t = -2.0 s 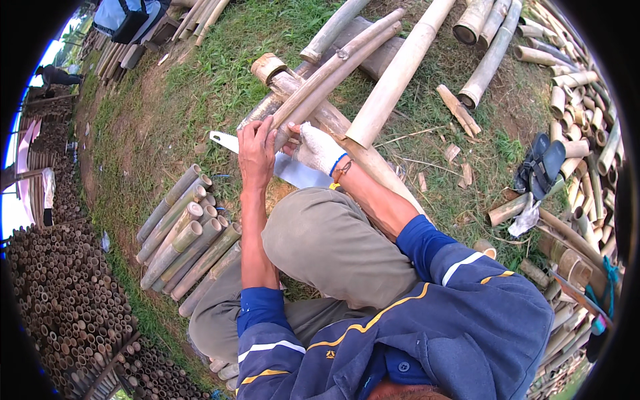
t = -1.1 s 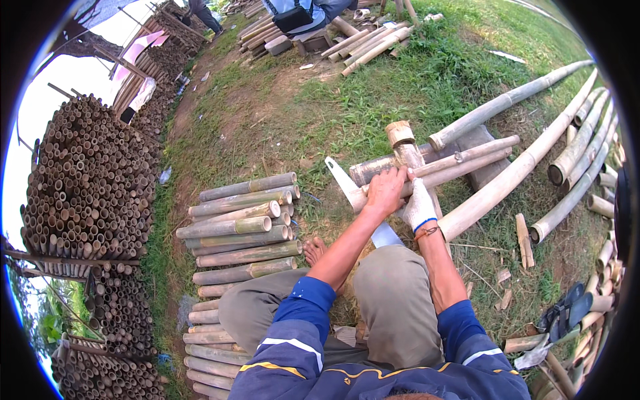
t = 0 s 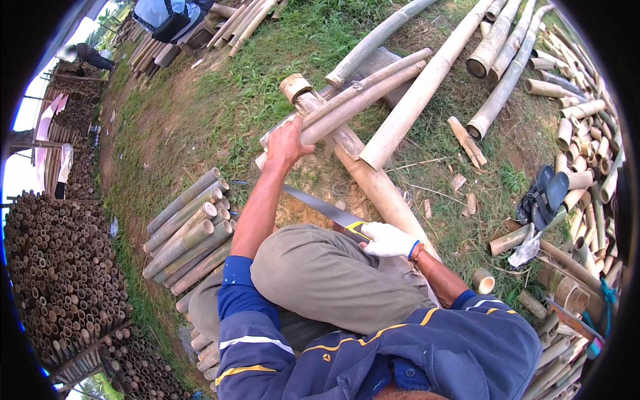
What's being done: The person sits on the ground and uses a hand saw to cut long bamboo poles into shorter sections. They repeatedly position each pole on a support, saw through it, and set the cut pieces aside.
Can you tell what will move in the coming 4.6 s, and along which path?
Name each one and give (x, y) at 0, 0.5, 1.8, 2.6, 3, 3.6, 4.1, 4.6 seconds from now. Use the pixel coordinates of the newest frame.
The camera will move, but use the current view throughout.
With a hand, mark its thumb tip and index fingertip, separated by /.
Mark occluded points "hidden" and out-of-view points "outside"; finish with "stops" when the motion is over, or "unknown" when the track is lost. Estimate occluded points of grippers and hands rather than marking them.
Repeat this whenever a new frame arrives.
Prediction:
hand saw with black and yellow handle: (328, 210) (447, 255) (334, 192) (282, 208) (278, 173) (280, 154) (301, 177) (326, 172)
thick pale bamboo section: (345, 112) (345, 111) (336, 121) (332, 124) (329, 121) (331, 115) (333, 113) (341, 110)
thin bamboo measuring stick: (350, 93) (344, 98) (311, 122) (307, 112) stops
left hand: (312, 147)/(299, 124) (314, 147)/(301, 122) (323, 142)/(306, 124) (266, 139)/(272, 148) (262, 142)/(268, 153) (264, 148)/(269, 154) (270, 146)/(275, 149) (280, 137)/(276, 140)
right hand: (360, 246)/(365, 237) (511, 289)/(484, 269) (401, 250)/(363, 221) (310, 266)/(305, 224) (300, 220)/(300, 192) (292, 187)/(297, 166) (330, 220)/(329, 194) (358, 214)/(360, 187)

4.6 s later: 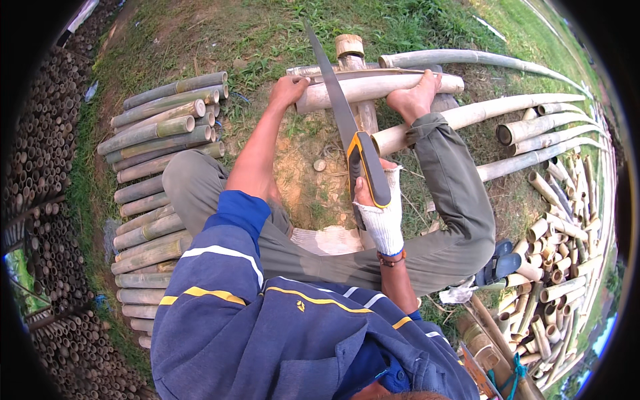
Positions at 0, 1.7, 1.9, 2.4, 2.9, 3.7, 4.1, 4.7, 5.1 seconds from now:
hand saw with black and yellow handle: (349, 130) (325, 104) (324, 125) (320, 88) (319, 91) (328, 155) (316, 73) (321, 95) (323, 123)
left hand: (308, 77)/(301, 78) (296, 85)/(293, 95) (294, 82)/(290, 93) (297, 82)/(295, 89) (297, 81)/(295, 88) (293, 87)/(291, 94) (298, 78)/(297, 85) (299, 80)/(297, 85) (296, 84)/(296, 91)
right hand: (354, 181)/(369, 160) (327, 156)/(339, 121) (324, 181)/(339, 147) (320, 142)/(333, 111) (317, 130)/(328, 104) (331, 219)/(344, 187) (318, 110)/(328, 87) (321, 146)/(335, 117) (324, 178)/(338, 144)

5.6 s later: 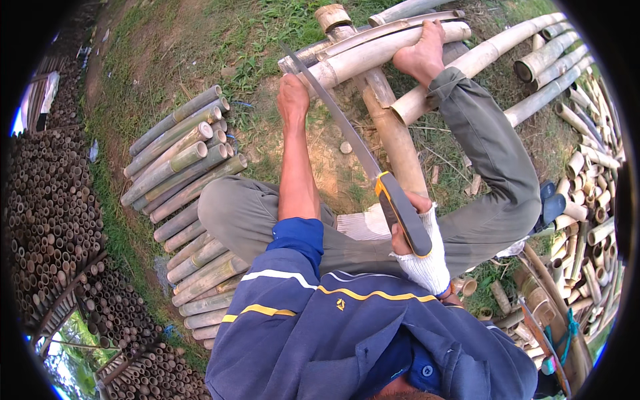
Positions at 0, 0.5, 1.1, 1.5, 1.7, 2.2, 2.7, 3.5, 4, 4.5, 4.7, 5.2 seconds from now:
hand saw with black and yellow handle: (368, 162) (376, 191) (371, 179) (352, 143) (372, 178) (375, 190) (373, 192) (344, 117) (361, 166) (375, 184) (327, 85) (351, 131)
left hand: (290, 73)/(293, 79) (285, 79)/(290, 87) (284, 77)/(290, 85) (290, 70)/(300, 83) (286, 75)/(292, 84) (289, 77)/(301, 92) (284, 73)/(286, 84) (293, 76)/(295, 83) (280, 77)/(285, 85) (287, 76)/(289, 82) (303, 69)/(306, 78) (288, 73)/(292, 80)
right hand: (391, 222)/(397, 185) (392, 265)/(404, 229) (388, 251)/(398, 211) (368, 203)/(374, 161) (389, 239)/(397, 202) (388, 258)/(398, 219) (388, 245)/(396, 210) (360, 171)/(368, 136) (386, 222)/(392, 185) (396, 245)/(403, 210) (341, 133)/(347, 99) (372, 184)/(375, 148)

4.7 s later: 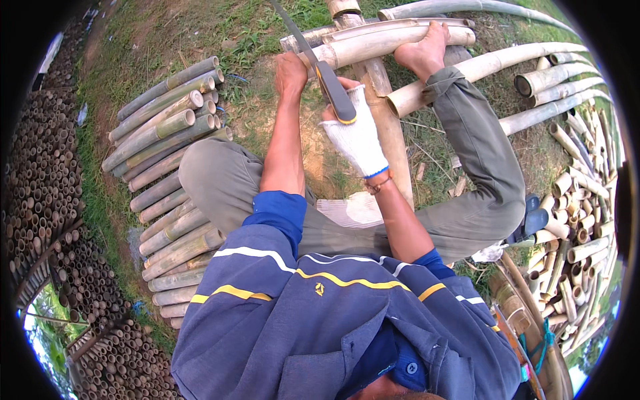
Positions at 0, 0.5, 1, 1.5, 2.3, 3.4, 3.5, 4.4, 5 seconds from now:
hand saw with black and yellow handle: (317, 66) (336, 113) (356, 165) (363, 176) (309, 72) (323, 94) (304, 62) (353, 171) (351, 168)
thick pale bamboo section: (375, 44) (364, 45) (362, 44) (371, 44) (365, 41) (360, 44) (362, 42) (354, 46) (356, 46)
left hand: (293, 53)/(295, 62) (278, 55)/(281, 63) (276, 58)/(280, 65) (282, 55)/(283, 63) (274, 54)/(283, 63) (277, 56)/(291, 69) (275, 53)/(291, 65) (269, 53)/(271, 61) (272, 54)/(274, 64)
right hand: (325, 114)/(335, 81) (352, 168)/(358, 131) (378, 225)/(382, 192) (376, 233)/(386, 202) (322, 125)/(331, 91) (336, 151)/(344, 118) (310, 104)/(320, 74) (369, 231)/(378, 196) (366, 235)/(375, 199)

